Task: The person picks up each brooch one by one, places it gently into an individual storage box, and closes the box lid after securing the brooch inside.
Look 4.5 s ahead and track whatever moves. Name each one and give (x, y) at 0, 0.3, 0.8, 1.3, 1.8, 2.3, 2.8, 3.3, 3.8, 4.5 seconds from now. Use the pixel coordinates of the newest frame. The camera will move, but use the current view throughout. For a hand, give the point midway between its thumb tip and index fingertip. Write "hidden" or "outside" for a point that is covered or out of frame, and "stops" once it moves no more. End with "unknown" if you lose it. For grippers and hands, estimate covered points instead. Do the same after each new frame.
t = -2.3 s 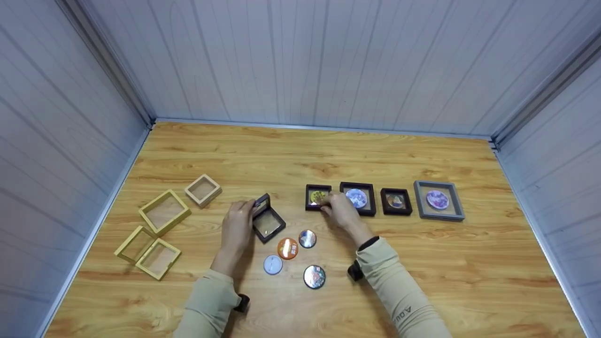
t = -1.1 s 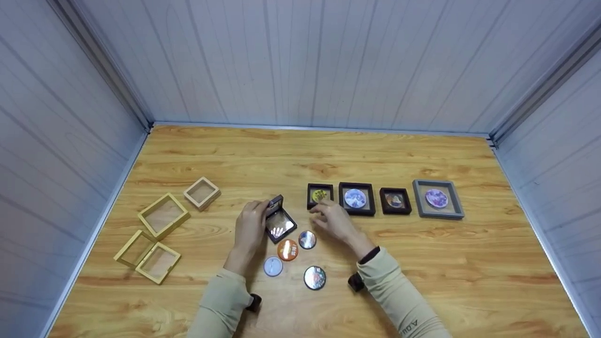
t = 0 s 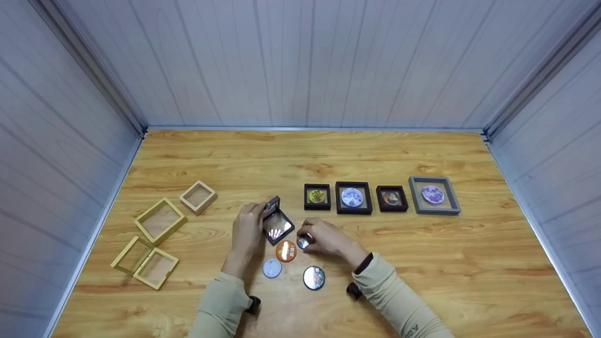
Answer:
small blue and orange brooch: (305, 240) (304, 240) (292, 233) (283, 227) (277, 227) stops
left hand: (262, 205) (263, 205) (262, 205) (262, 205) (263, 205) (262, 205) (262, 205) (263, 205) (264, 206) (270, 215)
right hand: (297, 242) (298, 242) (286, 231) (277, 223) (271, 224) (269, 225) (268, 224) (277, 224) (286, 225) (286, 226)

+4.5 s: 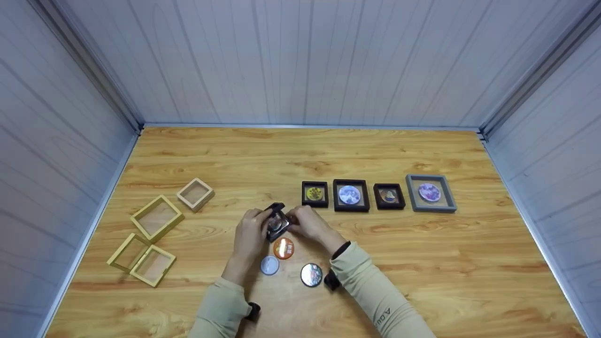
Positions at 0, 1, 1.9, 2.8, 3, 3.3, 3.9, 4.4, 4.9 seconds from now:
black hinged display box: (275, 223) (273, 221) (273, 221) (272, 223) (272, 222) (276, 223) (292, 221) (303, 224) (315, 228)
small blue and orange brooch: (273, 223) (273, 223) (273, 223) (272, 223) (272, 222) (276, 223) (292, 222) (302, 225) (314, 229)
small beige display box: (195, 194) (195, 194) (195, 194) (195, 194) (195, 194) (195, 194) (196, 197) (212, 200) (234, 205)
left hand: (268, 212) (277, 228) (276, 227) (226, 202) (213, 199) (202, 199) (202, 200) (216, 203) (237, 211)
right hand: (283, 223) (284, 223) (285, 217) (277, 228) (277, 229) (280, 229) (290, 231) (300, 234) (312, 238)

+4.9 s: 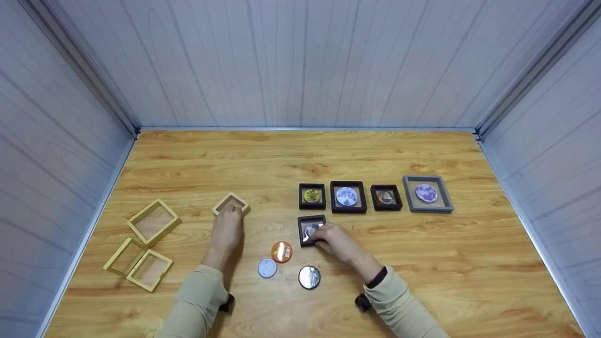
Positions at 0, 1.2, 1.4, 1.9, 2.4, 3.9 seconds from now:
black hinged display box: (313, 230) (345, 238) (354, 238) (376, 238) (396, 236) (434, 233)
small blue and orange brooch: (312, 231) (345, 239) (354, 239) (375, 239) (395, 236) (433, 234)
small beige display box: (231, 208) (272, 224) stops
left hand: (234, 214) (266, 217) (266, 214) (266, 210) (262, 208) (258, 206)
right hand: (310, 240) (345, 248) (354, 248) (377, 247) (397, 245) (436, 241)

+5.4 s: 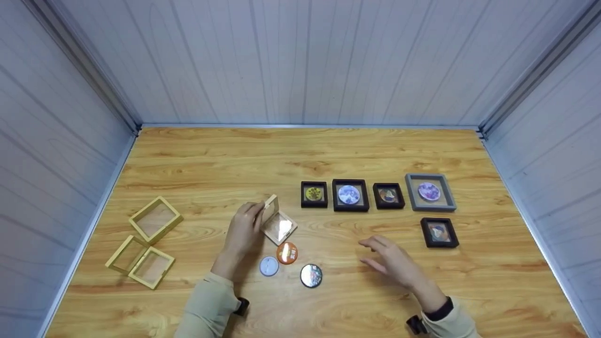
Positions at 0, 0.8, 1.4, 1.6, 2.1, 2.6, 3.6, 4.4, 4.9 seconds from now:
dark brooch with orange center: (311, 275) (311, 275) (311, 275) (311, 275) (310, 275) (310, 269) (289, 237) (280, 227) (279, 226)
right hand: (357, 250) (321, 268) (309, 273) (307, 275) (305, 275) (304, 268) (283, 235) (274, 225) (272, 226)

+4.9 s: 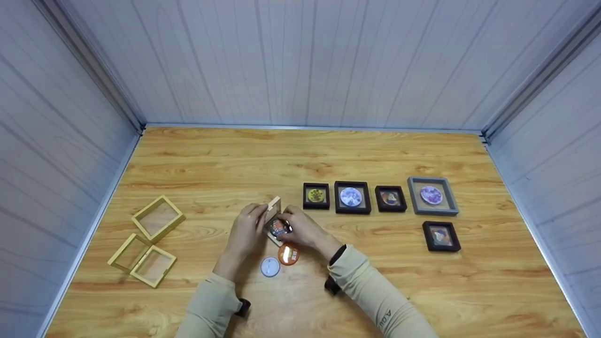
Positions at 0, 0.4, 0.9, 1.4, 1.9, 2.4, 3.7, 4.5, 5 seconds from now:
left hand: (264, 207) (264, 208) (265, 209) (268, 211) (275, 218) (283, 229) (280, 234) (216, 225) (156, 228)
right hand: (274, 226) (274, 224) (283, 225) (290, 228) (290, 227) (291, 227) (290, 223) (283, 233) (288, 234)

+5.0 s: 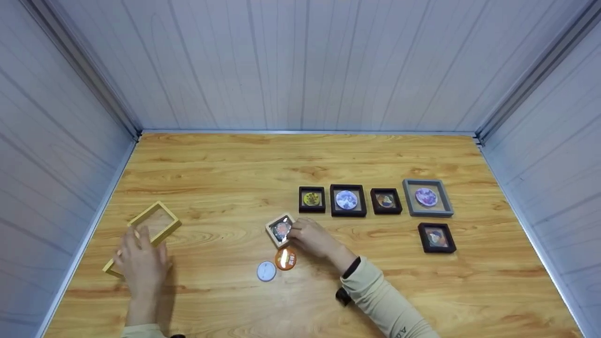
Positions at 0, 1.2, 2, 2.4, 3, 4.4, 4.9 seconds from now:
small beige display box: (283, 230) (308, 238) (325, 245) (335, 245) (349, 247) (393, 240) (399, 237)
dark brooch with orange center: (283, 230) (308, 238) (325, 245) (335, 245) (349, 247) (393, 239) (399, 237)
yellow hinged display box: (140, 267) (151, 269) (187, 254) (206, 248) (228, 241) (263, 234) (266, 233)
left hand: (151, 234) (121, 256) (159, 243) (182, 235) (207, 226) (244, 216) (249, 214)
right hand: (284, 238) (308, 249) (325, 255) (335, 256) (348, 257) (395, 248) (400, 245)

